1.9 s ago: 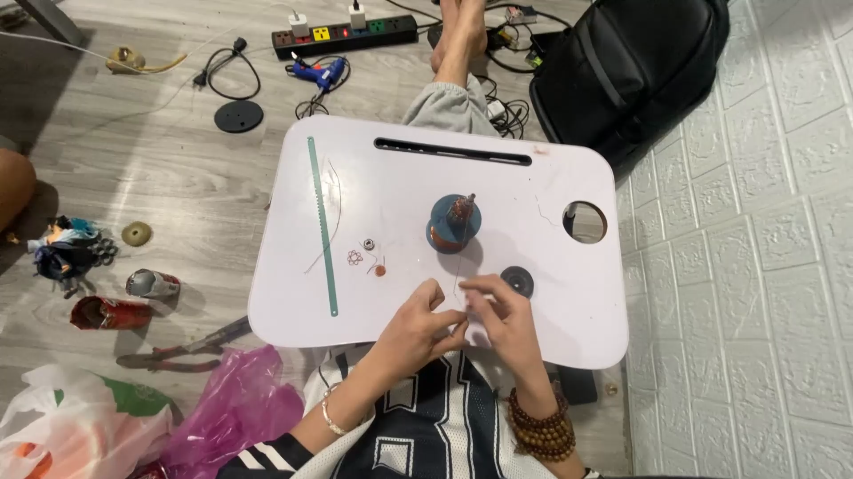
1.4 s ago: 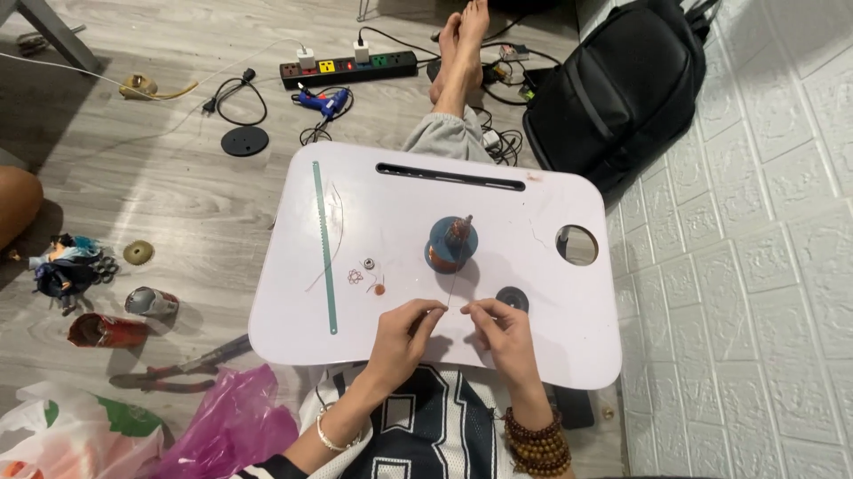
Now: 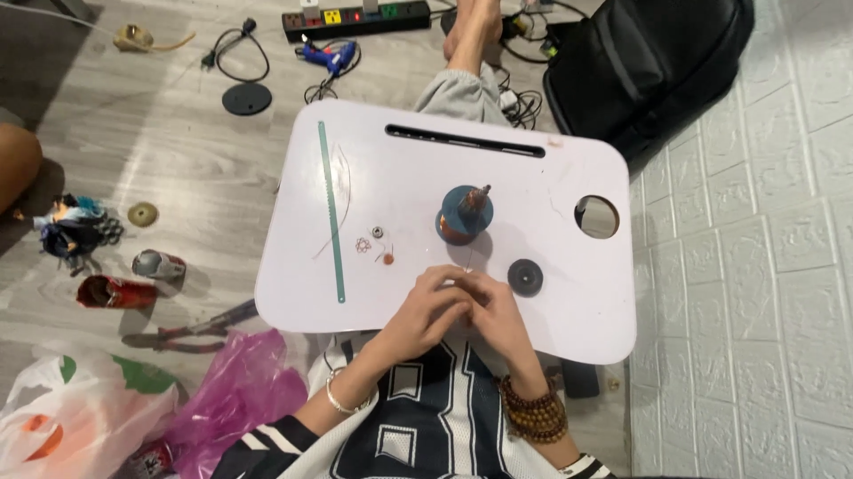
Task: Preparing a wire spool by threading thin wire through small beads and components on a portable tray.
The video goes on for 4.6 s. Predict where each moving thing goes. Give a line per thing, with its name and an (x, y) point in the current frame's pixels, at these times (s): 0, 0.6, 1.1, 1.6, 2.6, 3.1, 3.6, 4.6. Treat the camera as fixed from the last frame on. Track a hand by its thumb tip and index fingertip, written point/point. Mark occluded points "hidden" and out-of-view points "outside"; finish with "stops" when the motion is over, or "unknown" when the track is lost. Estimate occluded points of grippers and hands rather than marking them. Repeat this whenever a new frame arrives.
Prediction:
thin copper wire strand: (468, 263) (473, 273) (478, 283) (472, 283) (471, 278) (461, 273) (457, 271) (468, 265)
left hand: (467, 306)/(472, 308) (467, 311)/(466, 310) (455, 302)/(462, 294) (455, 319)/(463, 323) (450, 311)/(454, 312) (470, 324)/(467, 327) (467, 309)/(453, 314) (464, 302)/(470, 306)
right hand: (450, 292)/(446, 289) (464, 298)/(459, 290) (475, 301)/(472, 267) (473, 296)/(467, 293) (481, 299)/(474, 303) (469, 293)/(456, 294) (461, 293)/(452, 290) (462, 295)/(455, 292)

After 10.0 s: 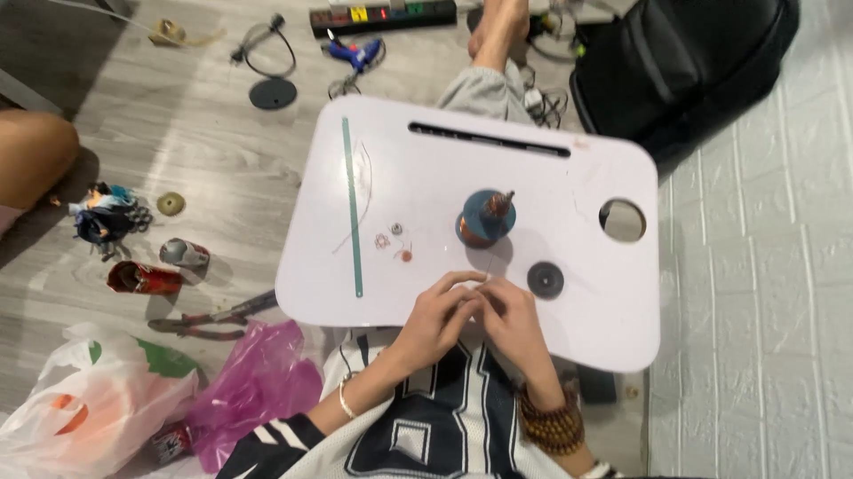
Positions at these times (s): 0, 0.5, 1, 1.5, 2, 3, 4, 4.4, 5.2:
thin copper wire strand: (485, 270) (482, 278) (478, 297) (476, 291) (474, 298) (479, 286) (477, 286) (471, 290) (475, 293)
left hand: (477, 303)/(482, 308) (474, 322)/(478, 324) (458, 314)/(469, 314) (477, 326)/(479, 326) (458, 314)/(467, 312) (474, 321)/(458, 332) (486, 338)/(480, 353) (483, 340)/(463, 346) (477, 335)/(484, 339)
right hand: (473, 294)/(469, 300) (480, 302)/(472, 303) (490, 313)/(485, 321) (482, 307)/(473, 311) (485, 314)/(482, 322) (475, 311)/(465, 312) (466, 311)/(461, 312) (471, 314)/(467, 317) (466, 323)/(463, 327)

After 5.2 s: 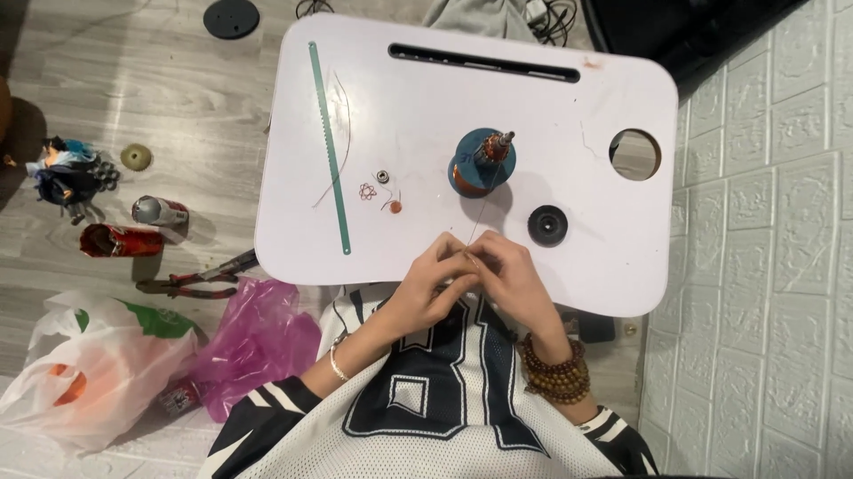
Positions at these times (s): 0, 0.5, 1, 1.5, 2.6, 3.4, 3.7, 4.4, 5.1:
left hand: (477, 276)/(484, 280) (477, 282)/(482, 260) (458, 262)/(473, 238) (476, 274)/(459, 271) (480, 278)/(473, 295) (471, 266)/(469, 235) (470, 261)/(477, 259) (473, 281)/(485, 280) (472, 273)/(481, 278)
right hand: (465, 261)/(462, 265) (478, 256)/(474, 264) (470, 255)/(464, 264) (476, 251)/(468, 251) (471, 258)/(466, 265) (478, 258)/(472, 262) (486, 258)/(479, 264) (486, 250)/(476, 247) (480, 256)/(477, 259)

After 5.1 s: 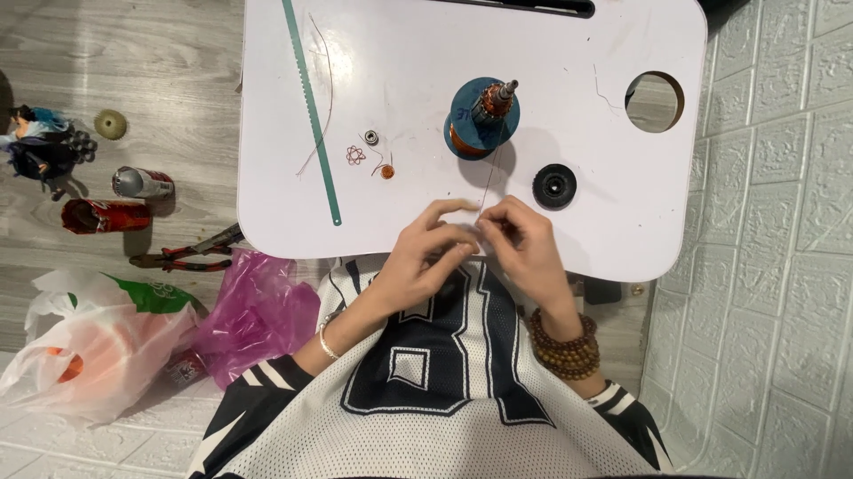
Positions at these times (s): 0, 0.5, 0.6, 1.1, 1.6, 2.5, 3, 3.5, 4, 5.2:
thin copper wire strand: (484, 197) (479, 200) (478, 200) (478, 196) (474, 181) (476, 187) (478, 173) (482, 195) (468, 183) (464, 185)
left hand: (470, 244)/(480, 249) (475, 253)/(478, 258) (474, 253)/(479, 255) (468, 249)/(471, 234) (461, 212)/(481, 206) (463, 225)/(461, 237) (474, 235)/(478, 246) (488, 246)/(470, 253) (447, 202)/(465, 205) (471, 225)/(465, 224)
right hand: (479, 224)/(476, 227) (473, 234)/(465, 238) (476, 230)/(466, 234) (479, 222)/(474, 229) (467, 204)/(463, 209) (474, 217)/(467, 218) (480, 203)/(469, 199) (475, 224)/(470, 225) (480, 209)/(477, 212) (474, 213)/(460, 206)

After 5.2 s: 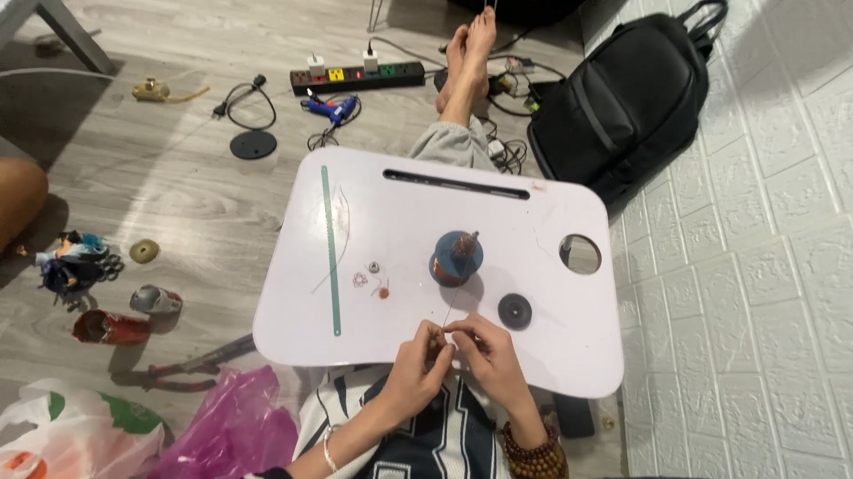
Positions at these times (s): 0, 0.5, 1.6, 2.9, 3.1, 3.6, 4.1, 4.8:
blue spool of copper wire with a metal rotor tip: (456, 258) (456, 258) (456, 258) (453, 239) (460, 226) (462, 220) stops
thin copper wire strand: (446, 317) (454, 318) (460, 326) (451, 314) (453, 300) (453, 293) (455, 299) (455, 302)
left hand: (451, 350)/(447, 349) (445, 348)/(451, 358) (440, 348)/(448, 338) (445, 341)/(446, 358) (445, 334)/(447, 350) (439, 334)/(443, 353) (441, 335)/(445, 355) (445, 339)/(447, 358)
right hand: (454, 336)/(443, 332) (455, 337)/(455, 344) (461, 344)/(454, 349) (445, 253)/(466, 223) (446, 239)/(474, 210) (470, 238)/(487, 214) (458, 283)/(448, 284) (464, 273)/(453, 275)

